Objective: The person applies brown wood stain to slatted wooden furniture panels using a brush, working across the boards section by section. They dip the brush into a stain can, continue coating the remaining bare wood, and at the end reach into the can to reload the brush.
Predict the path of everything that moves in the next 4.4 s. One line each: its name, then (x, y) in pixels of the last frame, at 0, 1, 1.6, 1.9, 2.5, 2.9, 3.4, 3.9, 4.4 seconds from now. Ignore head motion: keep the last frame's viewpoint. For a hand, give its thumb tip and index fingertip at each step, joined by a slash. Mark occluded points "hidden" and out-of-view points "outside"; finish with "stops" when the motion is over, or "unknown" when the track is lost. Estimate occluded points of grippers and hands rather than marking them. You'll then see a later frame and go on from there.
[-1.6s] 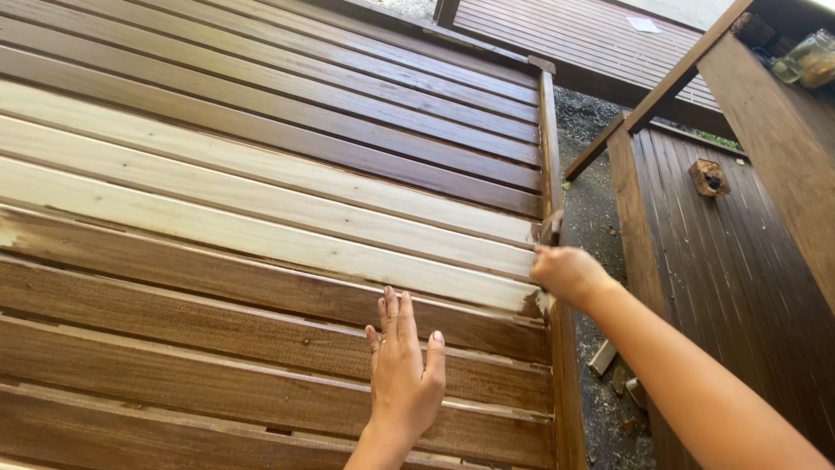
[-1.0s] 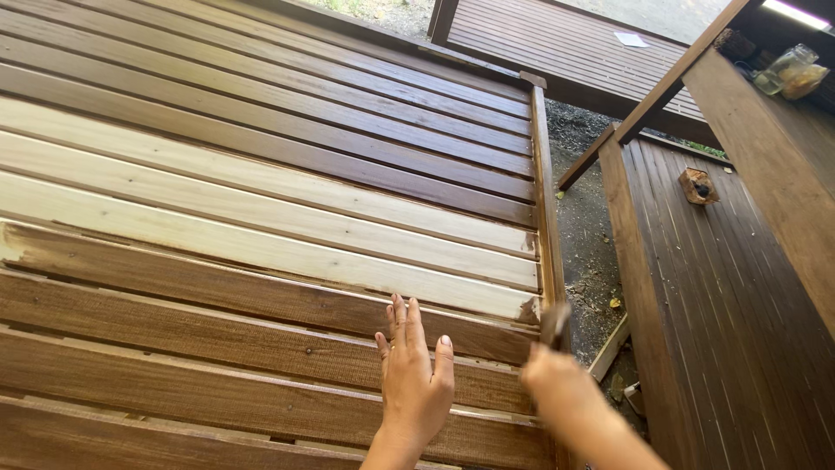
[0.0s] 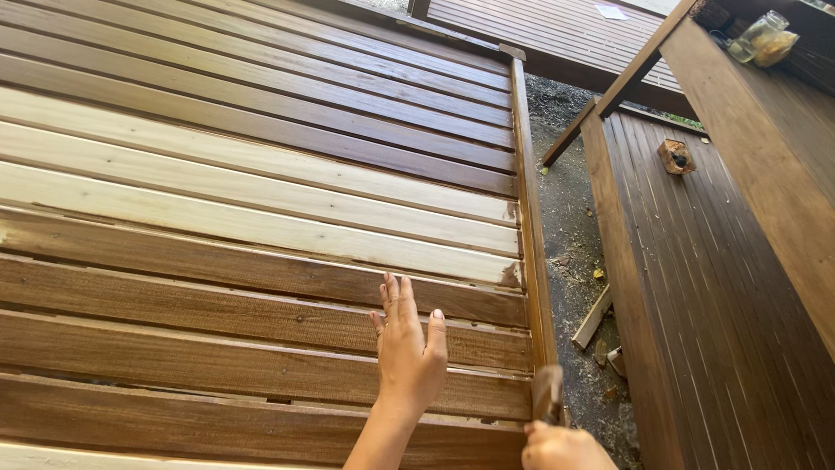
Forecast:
paintbrush with yellow and black handle: (547, 407) (533, 279) (285, 226) (487, 263) (319, 231) (165, 201) (332, 231) (151, 189) (296, 193)
left hand: (436, 313)/(399, 278) (333, 354)/(300, 313) (226, 355)/(171, 318) (269, 335)/(225, 301) (161, 311)/(146, 264) (38, 280)/outside (23, 257)/outside (10, 265)/outside outside
right hand: (527, 453)/(527, 460) (559, 273)/(559, 279) (304, 217)/(306, 231) (505, 258)/(514, 281) (336, 220)/(342, 235) (184, 189)/(194, 201) (348, 224)/(364, 242) (167, 177)/(172, 190) (309, 175)/(333, 197)

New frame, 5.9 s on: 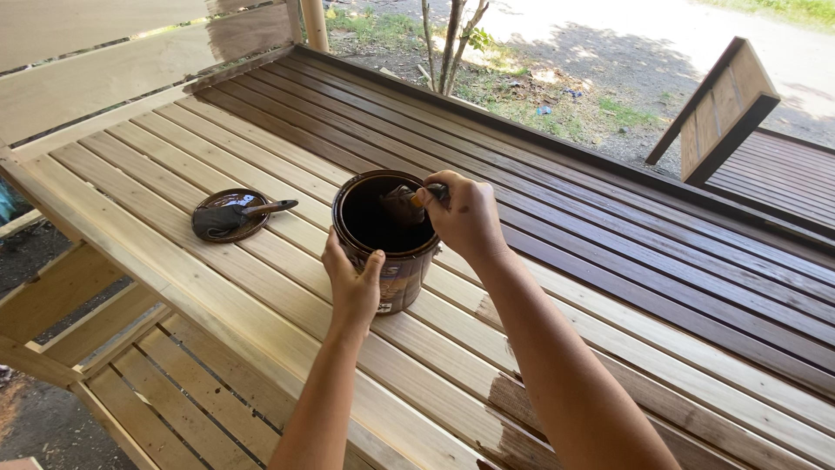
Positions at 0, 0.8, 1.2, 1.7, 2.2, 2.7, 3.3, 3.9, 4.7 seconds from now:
paintbrush with yellow and black handle: (412, 201) (430, 189) (425, 185) (427, 182) (456, 194) (639, 352) (657, 397) outside outside
left hand: (382, 252)/(333, 228) (370, 234)/(320, 221) (374, 236)/(328, 207) (369, 237)/(317, 228) (366, 233)/(301, 222) (473, 319)/(445, 270) (537, 381)/(513, 332) (615, 435)/(590, 382) outside/(669, 424)
right hand: (419, 191)/(425, 180) (441, 169)/(449, 175) (427, 164)/(440, 168) (429, 162)/(444, 169) (483, 179)/(487, 185) (691, 367)/(684, 374) (683, 394)/(699, 404) outside outside

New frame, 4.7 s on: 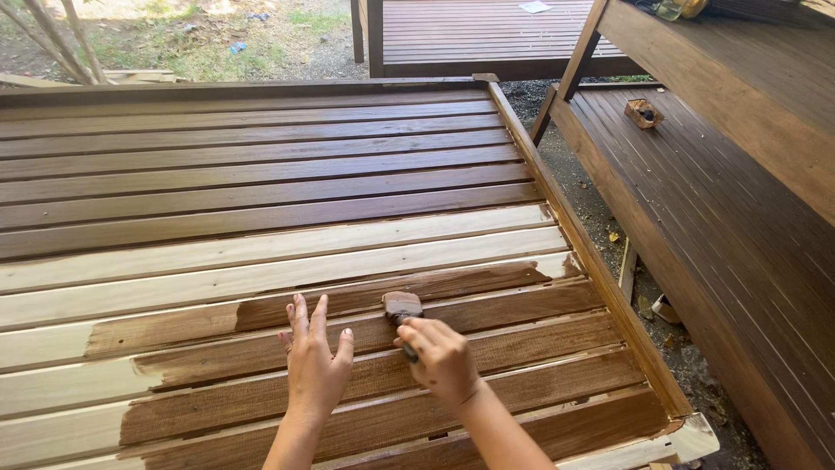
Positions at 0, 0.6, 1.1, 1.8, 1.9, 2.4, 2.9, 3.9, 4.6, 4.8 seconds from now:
paintbrush with yellow and black handle: (407, 324) (522, 292) (571, 287) (585, 298) (571, 303) (571, 309) (538, 283) (563, 256) (374, 263) (474, 255)
left hand: (348, 333)/(321, 300) (389, 330)/(371, 296) (390, 344)/(374, 307) (391, 347)/(374, 310) (386, 347)/(369, 311) (388, 348)/(370, 314) (360, 349)/(338, 314) (346, 346)/(324, 313) (327, 340)/(282, 310) (335, 341)/(289, 311)
right hand: (413, 338)/(407, 333) (520, 314)/(522, 305) (567, 305)/(569, 294) (578, 314)/(582, 300) (567, 327)/(570, 313) (578, 325)/(573, 312) (544, 292)/(530, 283) (568, 258)/(564, 250) (375, 262)/(372, 259) (483, 254)/(478, 250)

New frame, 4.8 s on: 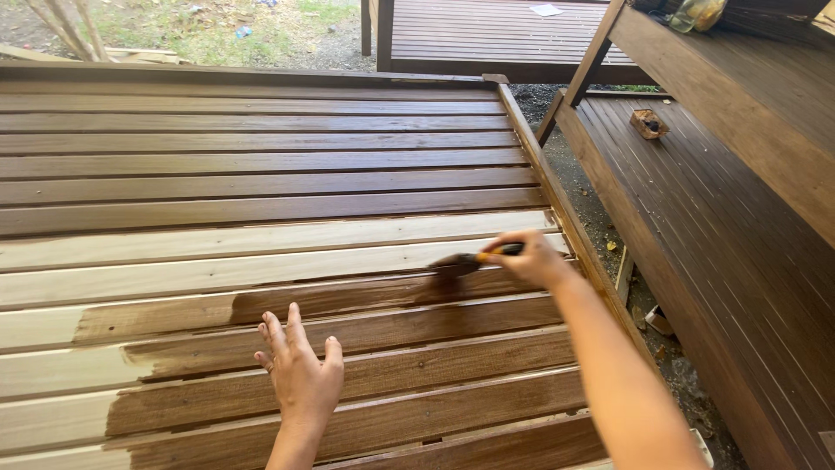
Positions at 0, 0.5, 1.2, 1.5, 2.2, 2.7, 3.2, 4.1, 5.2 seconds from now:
paintbrush with yellow and black handle: (475, 260) (589, 250) (558, 255) (567, 279) (609, 335) (589, 312) (614, 285) (550, 263) (562, 255)
left hand: (330, 341)/(285, 308) (345, 344)/(304, 308) (363, 350)/(329, 311) (363, 348)/(333, 313) (376, 352)/(348, 316) (369, 352)/(341, 315) (380, 352)/(351, 314) (365, 352)/(337, 314) (294, 373)/(259, 339)
right hand: (485, 260)/(480, 256) (599, 254)/(601, 243) (554, 270)/(559, 256) (567, 297)/(571, 280) (612, 352)/(618, 334) (606, 331)/(600, 318) (630, 294)/(625, 279) (541, 272)/(544, 261) (557, 276)/(567, 260)

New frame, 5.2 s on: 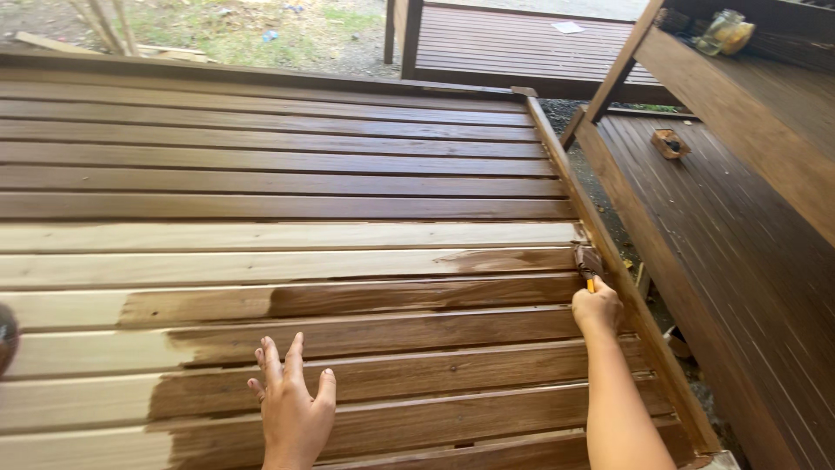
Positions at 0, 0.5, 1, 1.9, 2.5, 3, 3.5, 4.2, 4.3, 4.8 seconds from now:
paintbrush with yellow and black handle: (588, 270) (308, 283) (542, 276) (388, 271) (413, 276) (204, 289) (305, 271) (497, 280) (479, 279) (340, 305)
left hand: (327, 371)/(294, 335) (279, 384)/(239, 351) (300, 377)/(266, 344) (244, 374)/(208, 344) (217, 372)/(179, 344) (189, 380)/(147, 351) (222, 365)/(185, 335) (232, 368)/(196, 337) (226, 372)/(193, 340) (245, 360)/(209, 323)
right hand: (583, 291)/(593, 275) (307, 309)/(313, 293) (536, 289)/(539, 286) (376, 290)/(381, 280) (411, 302)/(415, 293) (198, 313)/(215, 298) (315, 282)/(325, 284) (500, 291)/(500, 306) (481, 293)/(477, 305) (351, 319)/(359, 327)

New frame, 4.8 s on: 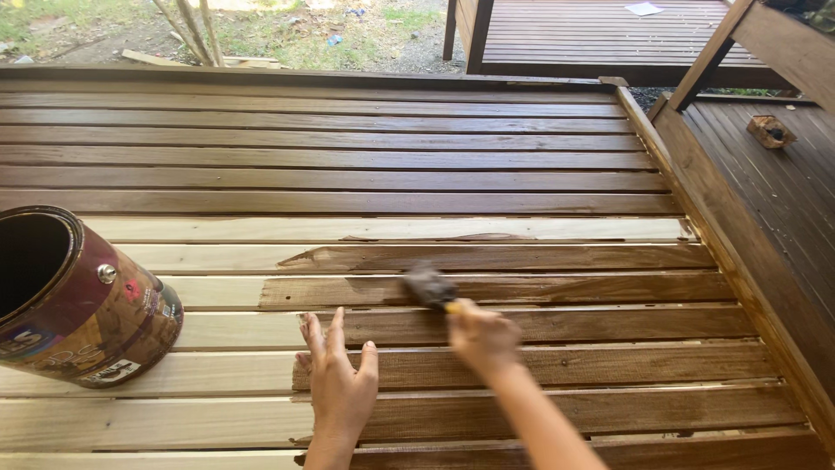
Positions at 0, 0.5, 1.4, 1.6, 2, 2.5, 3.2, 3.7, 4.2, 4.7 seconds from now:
paintbrush with yellow and black handle: (442, 298) (463, 314) (427, 259) (381, 258) (470, 258) (412, 266) (571, 266) (725, 270) (669, 255) (672, 244)
left hand: (368, 345)/(335, 309) (358, 352)/(325, 317) (342, 350)/(306, 314) (334, 356)/(299, 321) (359, 345)/(325, 312) (368, 346)/(333, 313) (470, 343)/(438, 308) (559, 344)/(527, 305) (536, 332)/(507, 293) (535, 330)/(509, 289)
right hand: (455, 312)/(461, 320) (464, 337)/(464, 344) (445, 258)/(459, 254) (391, 254)/(403, 248) (483, 252)/(494, 253) (431, 270)/(434, 272) (592, 270)/(595, 263) (751, 270)/(759, 272) (669, 268)/(670, 272) (674, 260)/(673, 256)

